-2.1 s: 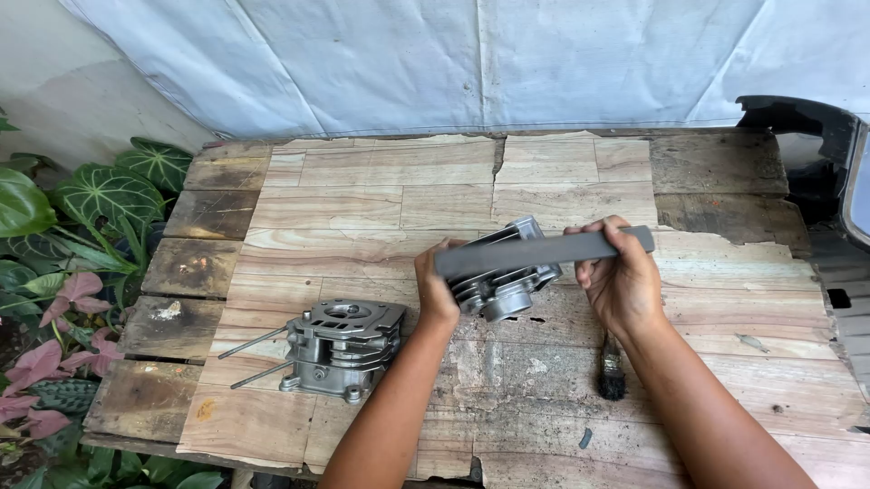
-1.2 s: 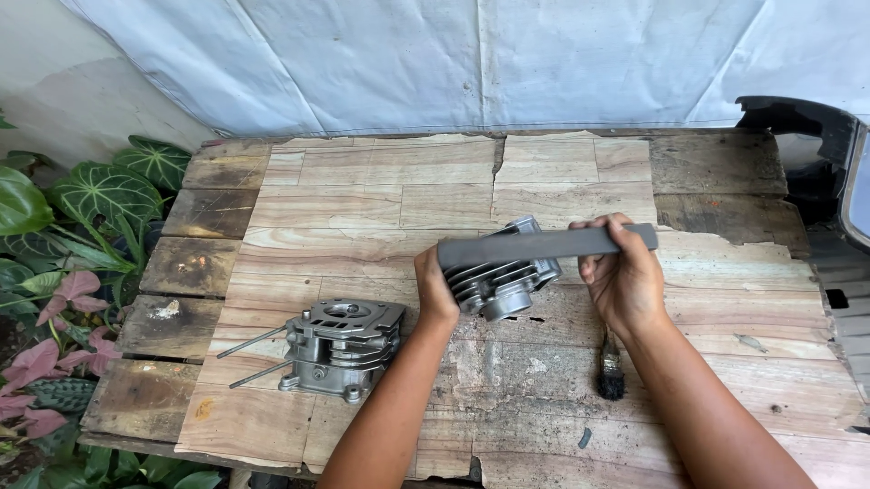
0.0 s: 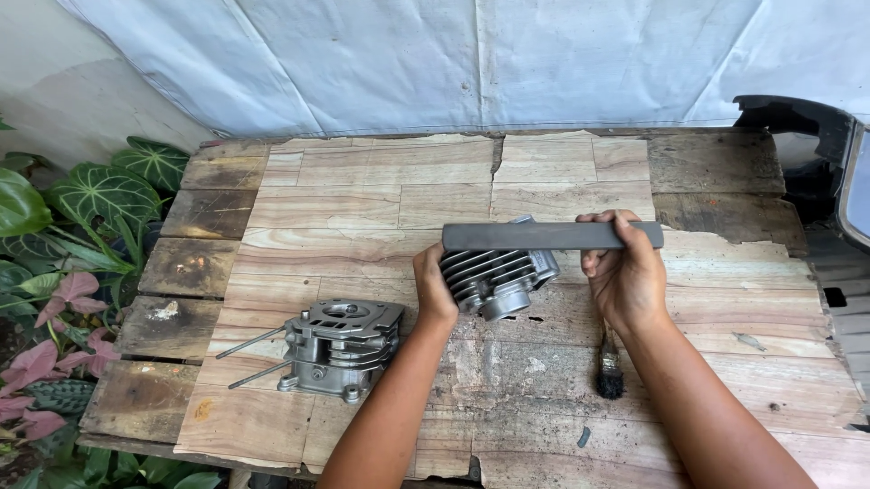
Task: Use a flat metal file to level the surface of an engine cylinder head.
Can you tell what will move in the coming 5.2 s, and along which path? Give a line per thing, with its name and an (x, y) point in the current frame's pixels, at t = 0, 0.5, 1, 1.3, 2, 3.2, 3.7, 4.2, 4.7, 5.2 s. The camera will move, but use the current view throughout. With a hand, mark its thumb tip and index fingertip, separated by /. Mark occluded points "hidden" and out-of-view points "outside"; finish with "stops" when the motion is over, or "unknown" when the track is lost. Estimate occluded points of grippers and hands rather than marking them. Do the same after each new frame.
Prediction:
flat grey metal file: (552, 236) (528, 263) (534, 242) (533, 256) (533, 266) (533, 259) (540, 250) (545, 242) (533, 267) (531, 265)
right hand: (623, 218)/(608, 219) (598, 229)/(580, 233) (606, 223)/(590, 223) (604, 228)/(587, 230) (601, 232)/(586, 236) (603, 230)/(588, 233) (610, 224)/(596, 227) (615, 223)/(602, 224) (599, 230)/(584, 235) (598, 229)/(582, 233)

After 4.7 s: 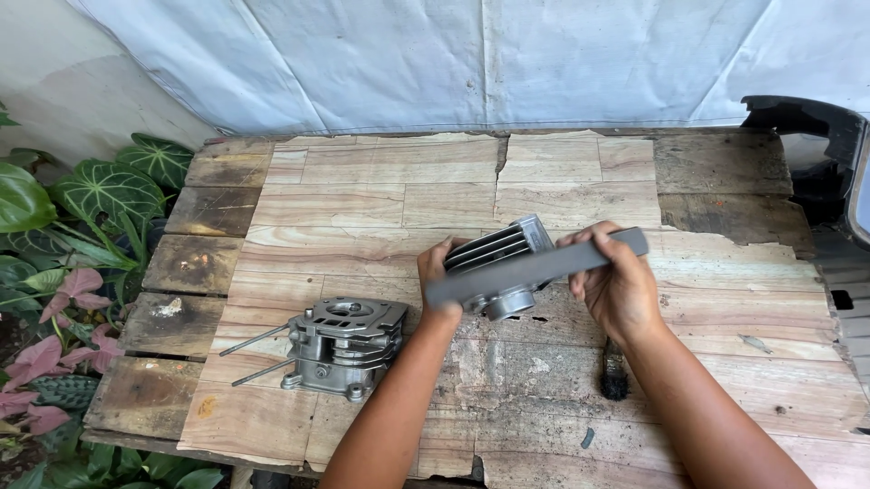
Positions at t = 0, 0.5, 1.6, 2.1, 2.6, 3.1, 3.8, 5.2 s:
flat grey metal file: (537, 269) (535, 267) (545, 248) (543, 258) (536, 270) (550, 247) (534, 272) (550, 253)
right hand: (604, 231)/(589, 237) (603, 231)/(586, 234) (617, 226)/(601, 228) (613, 227)/(596, 230) (604, 233)/(589, 239) (620, 222)/(605, 224) (602, 235)/(587, 240) (621, 224)/(606, 227)

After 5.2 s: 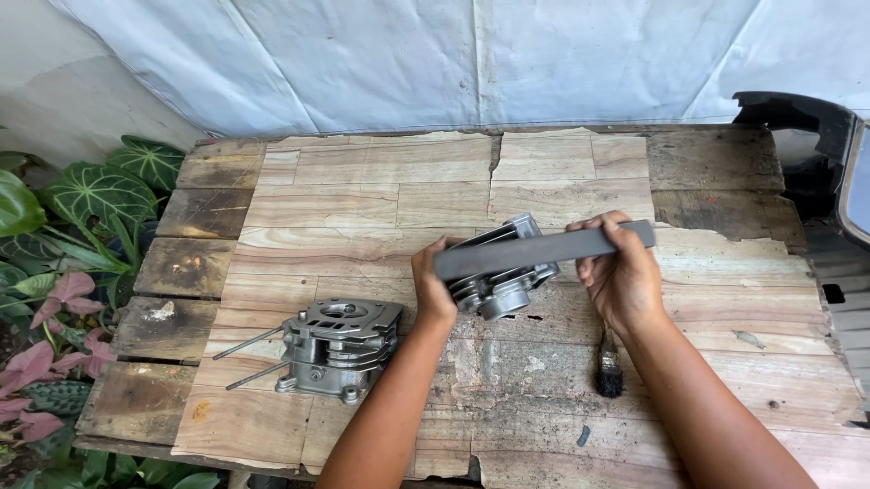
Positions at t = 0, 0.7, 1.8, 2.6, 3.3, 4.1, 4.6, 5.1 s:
flat grey metal file: (544, 250) (529, 269) (533, 256) (546, 237) (529, 266) (538, 253) (542, 242) (566, 203)
right hand: (614, 219)/(599, 223) (596, 229)/(580, 236) (601, 224)/(584, 227) (617, 217)/(603, 218) (599, 230)/(583, 235) (609, 221)/(593, 224) (612, 219)/(597, 222) (666, 205)/(641, 202)

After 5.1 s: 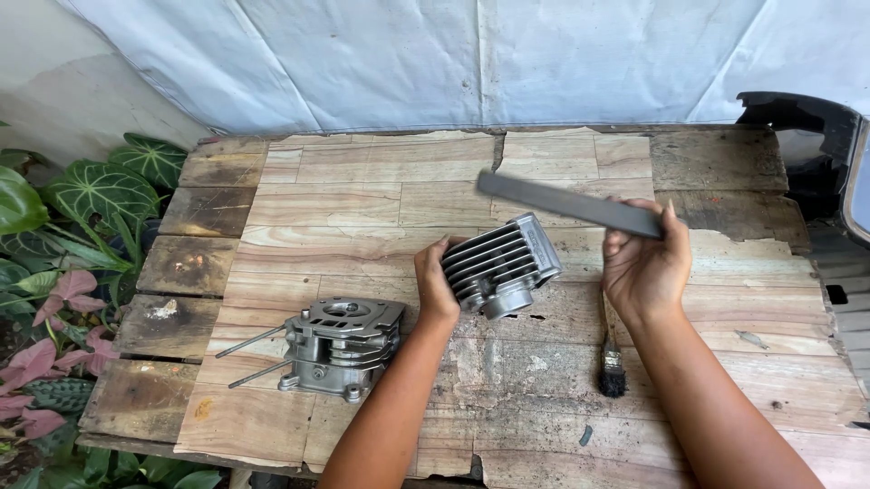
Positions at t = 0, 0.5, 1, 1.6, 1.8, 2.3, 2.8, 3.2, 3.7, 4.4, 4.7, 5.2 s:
flat grey metal file: (571, 204) (538, 232) (533, 260) (538, 255) (535, 267) (538, 243) (543, 230) (530, 267) (532, 254) (532, 245) (519, 252) (514, 246)
right hand: (672, 206)/(646, 203) (615, 221)/(596, 192) (608, 227)/(583, 225) (616, 224)/(589, 223) (611, 228)/(583, 229) (620, 220)/(592, 218) (627, 218)/(601, 213) (606, 228)/(577, 229) (610, 225)/(582, 225) (611, 223)/(581, 221) (600, 228)/(571, 225) (593, 230)/(563, 223)

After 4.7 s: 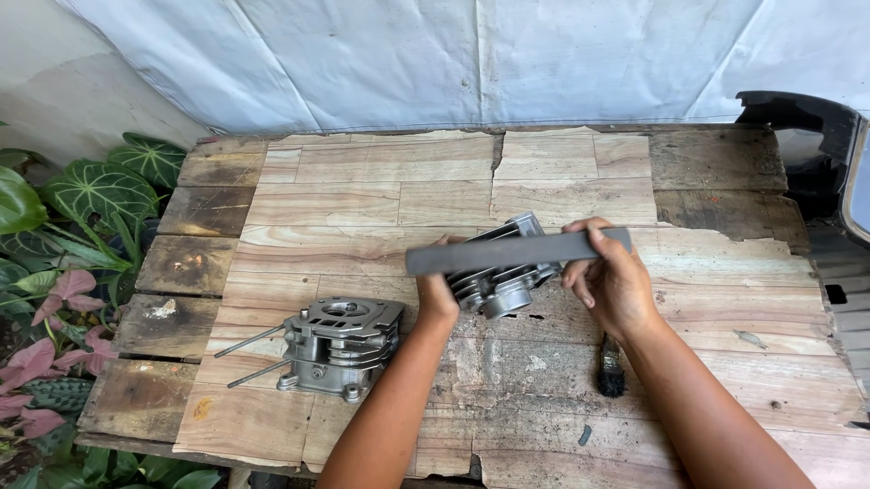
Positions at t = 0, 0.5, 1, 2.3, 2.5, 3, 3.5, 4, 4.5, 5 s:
flat grey metal file: (518, 251) (513, 246) (509, 253) (529, 244) (532, 249) (542, 256) (548, 242) (554, 239) (545, 253) (538, 269)
right hand: (599, 228)/(570, 224) (592, 229)/(561, 223) (589, 231)/(557, 228) (602, 222)/(584, 222) (607, 223)/(590, 225) (612, 222)/(596, 225) (621, 217)/(606, 218) (627, 217)/(612, 216) (616, 221)/(602, 224) (609, 226)/(592, 232)

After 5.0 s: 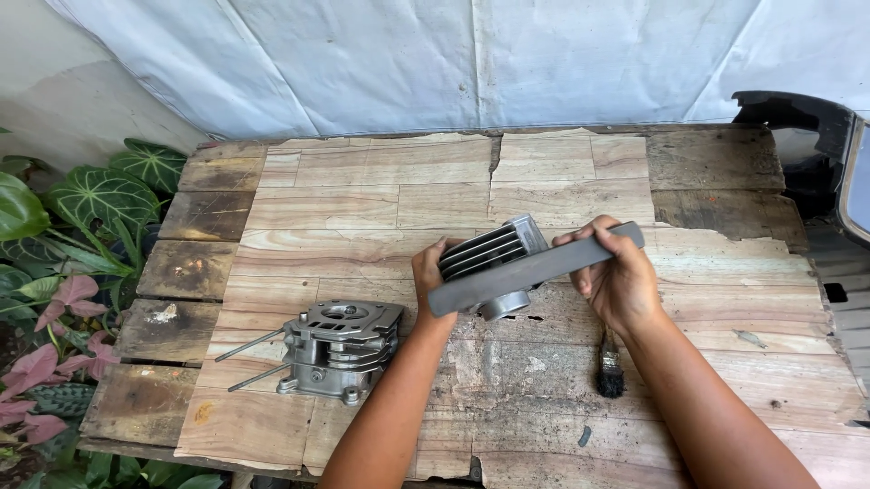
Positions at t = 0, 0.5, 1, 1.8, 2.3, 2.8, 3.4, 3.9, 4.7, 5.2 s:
flat grey metal file: (536, 270) (543, 239) (533, 257) (531, 261) (529, 270) (546, 235) (545, 241) (536, 244) (532, 230) (521, 235)
right hand: (605, 227)/(589, 233) (628, 219)/(604, 222) (599, 231)/(583, 234) (594, 232)/(579, 236) (589, 235)/(572, 239) (614, 219)/(598, 221) (613, 220)/(597, 222) (601, 226)/(585, 227) (618, 223)/(582, 211) (608, 225)/(573, 217)

